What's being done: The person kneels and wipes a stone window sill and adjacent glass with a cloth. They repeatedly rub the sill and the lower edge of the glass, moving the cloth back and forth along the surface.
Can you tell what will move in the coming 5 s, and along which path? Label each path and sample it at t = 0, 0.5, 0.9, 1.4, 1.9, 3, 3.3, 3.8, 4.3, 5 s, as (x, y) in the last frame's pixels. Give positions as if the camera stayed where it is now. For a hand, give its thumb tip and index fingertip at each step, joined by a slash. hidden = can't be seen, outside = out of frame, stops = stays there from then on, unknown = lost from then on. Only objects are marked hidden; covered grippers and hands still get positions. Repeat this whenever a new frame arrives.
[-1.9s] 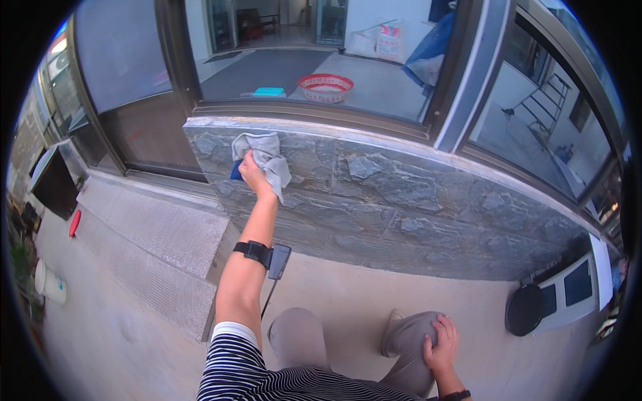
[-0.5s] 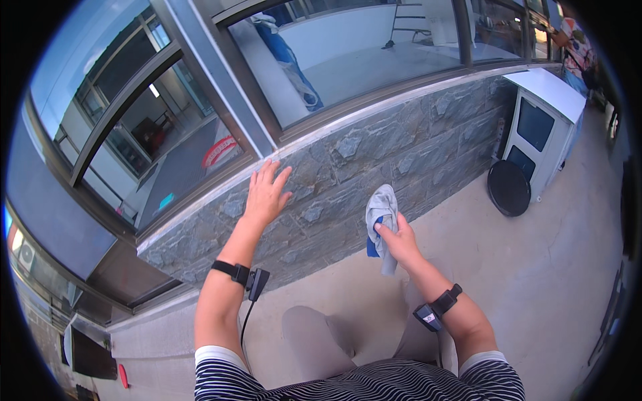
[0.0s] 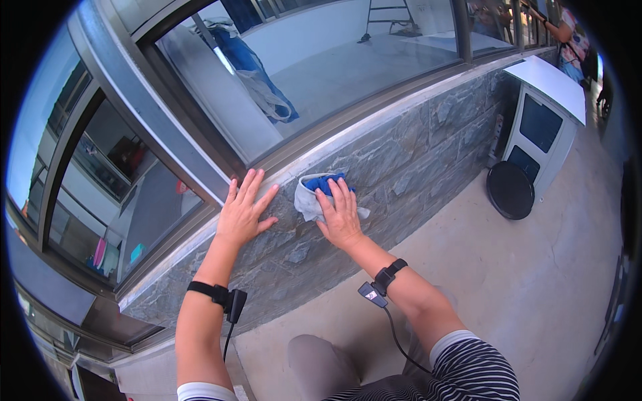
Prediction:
gray and blue cloth: (321, 194) (403, 142) (331, 190) (402, 148) (398, 165) (417, 188) (333, 266) (416, 206) (368, 261) (321, 296)
right hand: (320, 220)/(318, 189) (384, 148)/(406, 140) (322, 204)/(347, 170) (378, 153)/(405, 140) (376, 172)/(389, 160) (412, 177)/(418, 181) (340, 252)/(340, 257) (419, 197)/(422, 201) (376, 246)/(370, 249) (333, 285)/(325, 285)

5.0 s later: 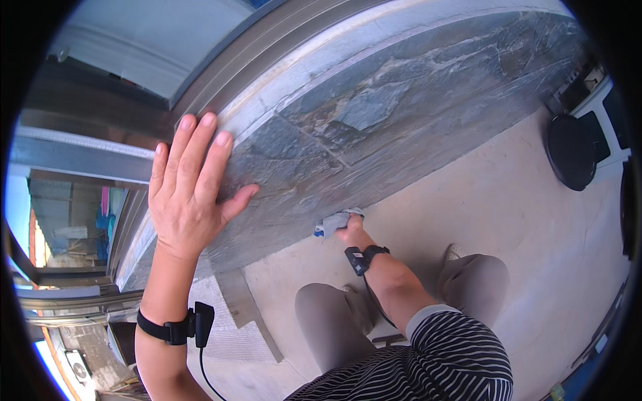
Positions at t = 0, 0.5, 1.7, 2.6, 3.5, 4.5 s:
gray and blue cloth: (337, 222) (476, 131) (315, 239) (293, 242) (379, 159) (313, 198)
left hand: (249, 182)/(226, 129) (251, 182)/(234, 124) (255, 179)/(232, 123) (260, 183)/(242, 120) (245, 247)/(236, 246) (248, 233)/(245, 234)
right hand: (353, 209)/(343, 207) (468, 132)/(474, 131) (322, 226)/(318, 225) (299, 223)/(295, 223) (354, 175)/(374, 155) (312, 215)/(303, 196)

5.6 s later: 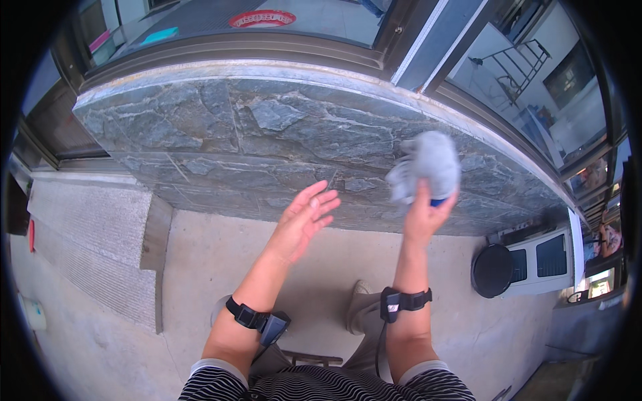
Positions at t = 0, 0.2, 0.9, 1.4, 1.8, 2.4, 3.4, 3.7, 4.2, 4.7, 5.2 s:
gray and blue cloth: (428, 168) (452, 171) (457, 174) (431, 160) (316, 159) (261, 20) (381, 74) (396, 91) (397, 174) (385, 86) (375, 95)
left hand: (314, 201)/(321, 184) (292, 190)/(294, 184) (276, 185)/(276, 179) (267, 182)/(270, 177) (321, 250)/(326, 231) outside (296, 198)/(296, 189) (294, 195)/(294, 187) (284, 191)/(288, 186) (274, 177)/(278, 174) (273, 176)/(281, 173)
right hand: (418, 184)/(441, 174) (445, 169)/(462, 171) (456, 168)/(469, 170) (413, 176)/(440, 166) (320, 186)/(326, 159) (307, 50)/(268, 18) (415, 96)/(395, 60) (401, 97)/(403, 67) (379, 163)/(371, 138) (387, 95)/(395, 65) (372, 89)/(400, 77)

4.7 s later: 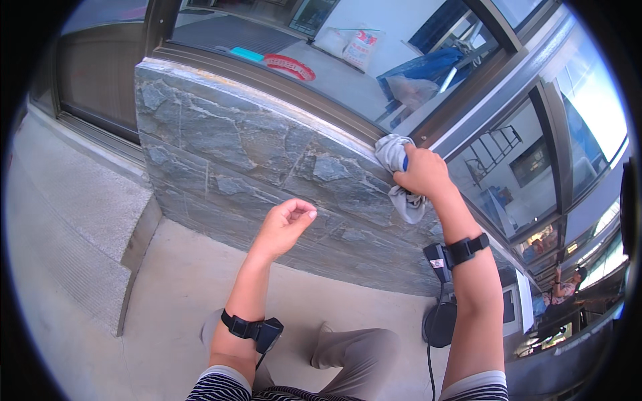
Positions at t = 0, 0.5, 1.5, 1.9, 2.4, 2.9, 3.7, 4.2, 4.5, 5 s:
gray and blue cloth: (400, 168) (391, 172) (357, 240) (382, 163) (505, 80) (434, 161) (431, 180) (478, 132) (435, 170) (459, 191)
left hand: (314, 213)/(314, 212) (316, 211)/(319, 211) (298, 204)/(301, 206) (302, 208)/(305, 209) (308, 216)/(309, 217) (316, 222)/(315, 223) (321, 219)/(313, 193) (320, 222)/(308, 186) (322, 224)/(310, 191) (304, 215)/(301, 188)
right hand: (402, 175)/(409, 155) (393, 168)/(409, 163) (369, 248)/(380, 220) (391, 177)/(399, 154) (515, 103)/(524, 80) (457, 172)/(455, 149) (452, 191)/(451, 172) (473, 154)/(486, 140) (435, 187)/(445, 172) (457, 201)/(465, 189)

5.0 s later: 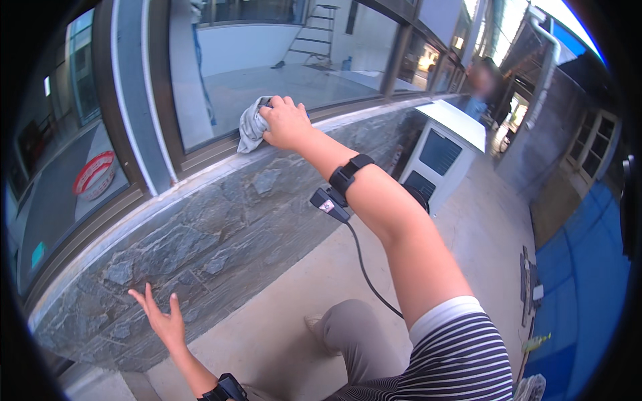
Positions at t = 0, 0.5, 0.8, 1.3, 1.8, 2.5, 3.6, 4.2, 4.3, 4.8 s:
gray and blue cloth: (255, 124) (213, 147) (223, 141) (208, 150) (354, 116) (356, 125) (300, 179) (172, 240) (170, 243) (255, 189)
left hand: (169, 297)/(145, 283) (174, 298)/(150, 285) (173, 300)/(151, 288) (179, 300)/(157, 290) (179, 300)/(163, 291) (179, 300)/(165, 292) (181, 294)/(169, 291) (183, 293)/(170, 289) (183, 293)/(170, 289) (185, 298)/(173, 292)
right hand: (263, 134)/(260, 114) (199, 169)/(206, 148) (235, 151)/(235, 135) (208, 164)/(213, 145) (346, 118)/(355, 111) (342, 119)/(356, 113) (305, 163)/(314, 153) (189, 255)/(178, 250) (187, 259)/(174, 258) (239, 196)/(257, 180)

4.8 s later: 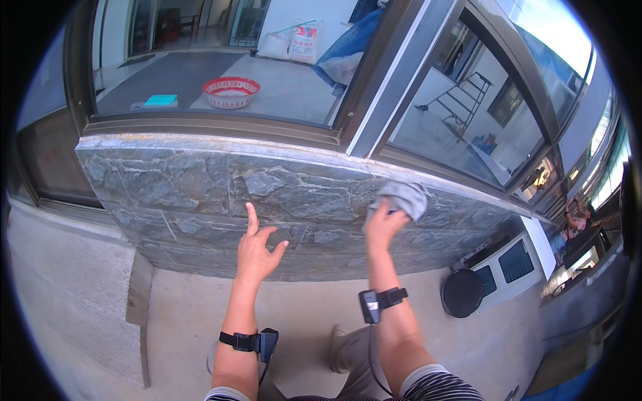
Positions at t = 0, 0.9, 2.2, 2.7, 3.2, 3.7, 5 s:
gray and blue cloth: (399, 203) (384, 139) (417, 35) (377, 113) (372, 131) (408, 64) (201, 177)
left hand: (283, 243)/(274, 231) (282, 245)/(276, 232) (281, 246)/(276, 232) (281, 246)/(276, 231) (283, 247)/(277, 234) (283, 248)/(277, 233) (225, 216)/(242, 203)
right hand: (385, 200)/(403, 198) (388, 141)/(391, 121) (419, 24)/(436, 15) (400, 115)/(387, 89) (373, 145)/(372, 118) (416, 74)/(431, 52) (224, 200)/(219, 168)

